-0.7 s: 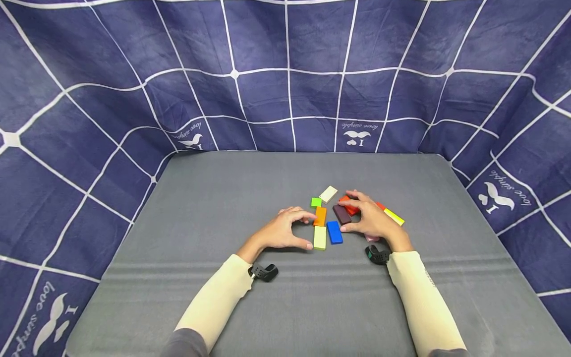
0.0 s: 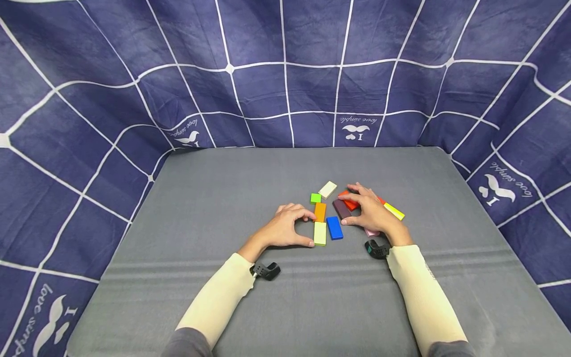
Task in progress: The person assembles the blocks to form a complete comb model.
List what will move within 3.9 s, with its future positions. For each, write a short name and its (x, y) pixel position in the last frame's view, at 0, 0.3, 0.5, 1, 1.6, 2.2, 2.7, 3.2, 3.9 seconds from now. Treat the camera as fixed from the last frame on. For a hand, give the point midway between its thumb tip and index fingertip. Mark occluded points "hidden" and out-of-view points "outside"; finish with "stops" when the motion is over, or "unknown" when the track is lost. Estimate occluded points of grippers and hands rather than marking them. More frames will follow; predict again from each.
pale yellow-green rectangular block: (320, 233) (320, 233) (320, 233) (320, 235) (318, 239) (310, 234) (290, 216) (264, 200) (244, 185)
dark purple rectangular block: (342, 209) (342, 209) (342, 209) (343, 210) (343, 207) (341, 203) (321, 201) (295, 202) (266, 204)
left hand: (313, 235) (314, 235) (315, 237) (315, 238) (312, 241) (304, 238) (282, 220) (257, 204) (237, 189)
right hand: (338, 212) (338, 212) (338, 212) (339, 212) (338, 210) (336, 207) (316, 205) (290, 207) (261, 208)

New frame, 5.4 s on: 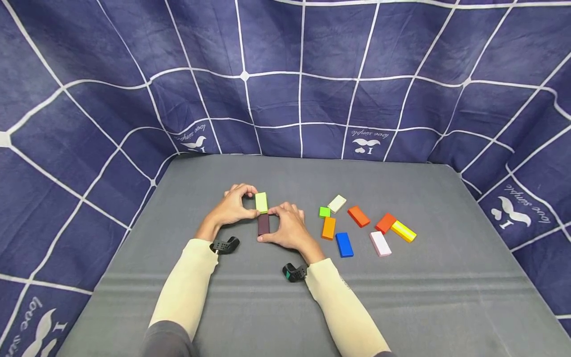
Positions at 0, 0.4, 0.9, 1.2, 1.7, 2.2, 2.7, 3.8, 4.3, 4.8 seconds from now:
left hand: (254, 205) (254, 207) (255, 208) (255, 207) (250, 204) (254, 213) (257, 215) (259, 219) stops
right hand: (258, 228) (259, 226) (258, 226) (258, 225) (258, 227) (260, 226) (266, 226) (325, 232) (340, 242) (342, 247)

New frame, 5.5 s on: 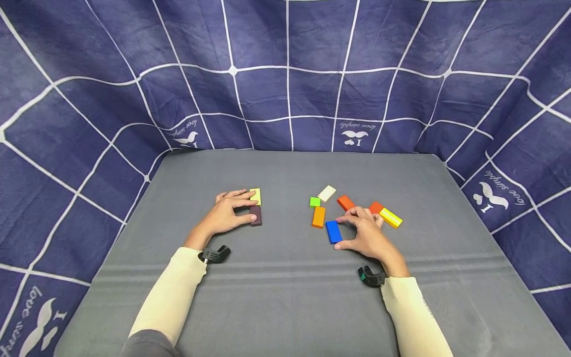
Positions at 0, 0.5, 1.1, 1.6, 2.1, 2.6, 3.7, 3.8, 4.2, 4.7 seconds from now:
blue rectangular block: (334, 232) (334, 232) (334, 229) (321, 221) (298, 219) (281, 220) (261, 228) (260, 228) (258, 230) (257, 234)
right hand: (333, 237) (333, 237) (332, 233) (320, 227) (296, 224) (279, 225) (257, 233) (256, 234) (255, 237) (253, 238)

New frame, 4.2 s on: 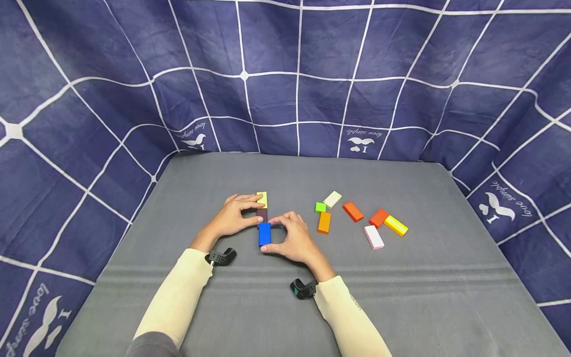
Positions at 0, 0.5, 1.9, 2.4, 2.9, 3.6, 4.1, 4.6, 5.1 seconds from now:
right hand: (261, 240) (259, 242) (257, 241) (264, 229) (281, 205) (311, 196) (317, 202) (315, 206) (315, 208)

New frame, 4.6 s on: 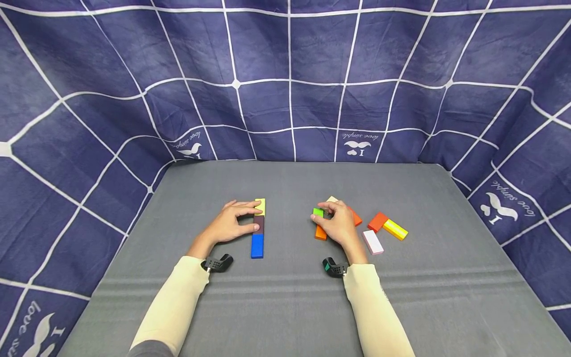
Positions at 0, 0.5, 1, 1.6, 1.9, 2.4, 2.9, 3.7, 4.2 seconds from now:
small bright green block: (319, 212) (318, 213) (318, 213) (317, 209) (316, 207) (306, 205) (292, 209) (267, 230) (258, 247)
right hand: (312, 212) (312, 214) (312, 214) (312, 210) (311, 209) (301, 207) (286, 212) (260, 233) (251, 252)

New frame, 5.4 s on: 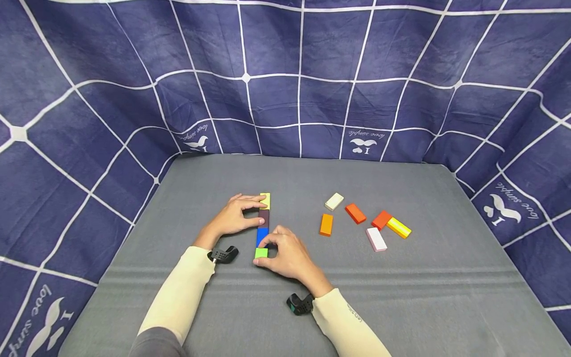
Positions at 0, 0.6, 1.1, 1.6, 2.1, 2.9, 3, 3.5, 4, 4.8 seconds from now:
right hand: (252, 259) (253, 261) (252, 259) (262, 246) (283, 238) (313, 222) (315, 222) (321, 225) stops

